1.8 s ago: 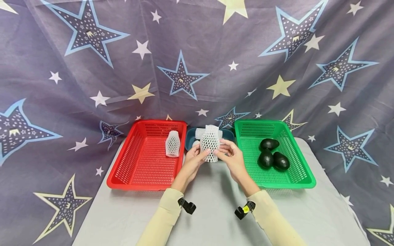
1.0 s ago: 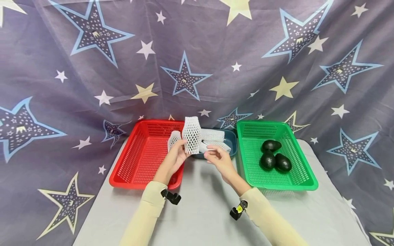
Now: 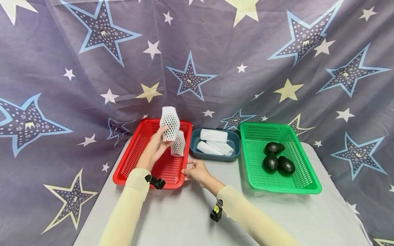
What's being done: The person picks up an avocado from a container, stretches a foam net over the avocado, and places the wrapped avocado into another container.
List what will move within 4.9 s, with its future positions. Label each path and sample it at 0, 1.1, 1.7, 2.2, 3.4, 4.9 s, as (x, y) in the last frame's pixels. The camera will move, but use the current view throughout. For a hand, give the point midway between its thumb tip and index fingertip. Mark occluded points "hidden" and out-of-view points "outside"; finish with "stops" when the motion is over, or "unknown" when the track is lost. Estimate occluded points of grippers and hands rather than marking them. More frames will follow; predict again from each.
avocado wrapped in white foam net: (170, 124) (163, 138) (164, 141) (163, 143) (161, 143) (151, 145)
left hand: (165, 126) (159, 140) (160, 142) (159, 145) (159, 142) (240, 161)
right hand: (179, 167) (179, 168) (179, 168) (179, 168) (186, 166) (260, 147)

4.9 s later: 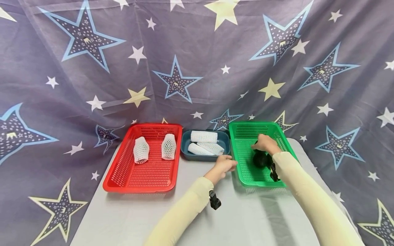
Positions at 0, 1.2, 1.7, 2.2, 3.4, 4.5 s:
dark green avocado: (260, 159) (253, 160) (253, 160) (253, 159) (252, 152) (228, 145)
left hand: (229, 160) (233, 165) (234, 165) (233, 165) (233, 165) (215, 140)
right hand: (249, 144) (248, 159) (248, 159) (248, 158) (246, 152) (222, 144)

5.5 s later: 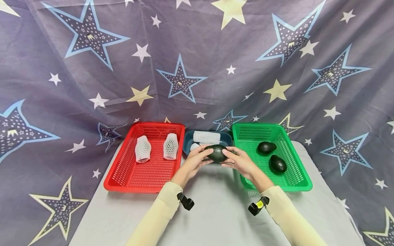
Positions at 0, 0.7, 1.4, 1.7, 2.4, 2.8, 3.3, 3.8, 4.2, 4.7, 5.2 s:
dark green avocado: (216, 154) (215, 159) (210, 170) (209, 172) (209, 173) (209, 173) (210, 173) stops
left hand: (207, 148) (204, 154) (201, 165) (200, 167) (199, 169) (199, 169) (200, 167) stops
right hand: (219, 149) (216, 155) (211, 167) (210, 169) (209, 171) (209, 169) (211, 150) (215, 139) (215, 138) (211, 139) (209, 144)

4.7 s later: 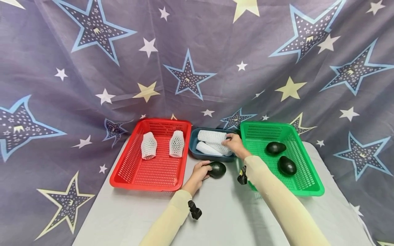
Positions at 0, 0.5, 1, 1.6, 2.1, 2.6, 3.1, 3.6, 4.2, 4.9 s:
white foam net sleeve: (212, 137) (210, 138) (213, 141) (214, 144) (213, 144) (221, 141) (218, 139) (219, 142) (221, 145) (218, 140)
left hand: (206, 165) (207, 164) (204, 162) (204, 150) (208, 147) (206, 146) (214, 146) (214, 148) (212, 150) (207, 149)
right hand: (218, 138) (216, 143) (218, 143) (222, 142) (223, 148) (226, 146) (216, 146) (215, 148) (219, 149) (218, 151)

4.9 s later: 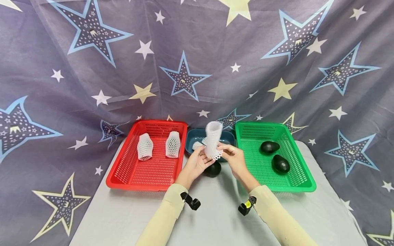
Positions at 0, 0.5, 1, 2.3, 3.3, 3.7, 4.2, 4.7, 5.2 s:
white foam net sleeve: (213, 140) (219, 145) (214, 151) (201, 162) (206, 163) (211, 162) (211, 163) (215, 160) (213, 166)
left hand: (203, 148) (205, 147) (205, 151) (190, 162) (193, 165) (194, 161) (195, 164) (202, 162) (199, 166)
right hand: (213, 150) (214, 147) (212, 152) (208, 158) (213, 160) (217, 162) (217, 164) (216, 163) (216, 167)

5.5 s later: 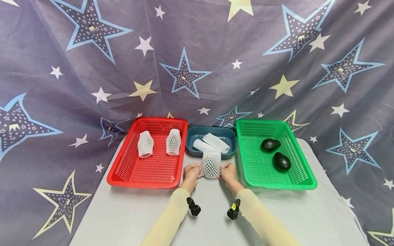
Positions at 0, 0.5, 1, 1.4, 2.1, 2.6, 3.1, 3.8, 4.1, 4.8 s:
dark green avocado: (211, 170) (210, 168) (210, 167) (209, 166) (211, 158) (210, 157) (211, 155) (209, 152) (211, 151) (208, 147)
white foam net sleeve: (211, 165) (210, 165) (210, 166) (209, 165) (211, 156) (210, 155) (211, 151) (209, 149) (211, 149) (208, 144)
left hand: (196, 165) (194, 165) (197, 168) (196, 166) (198, 153) (203, 155) (200, 152) stops
right hand: (216, 167) (216, 168) (215, 167) (214, 166) (213, 158) (213, 157) (214, 153) (212, 157) (212, 159) (210, 155)

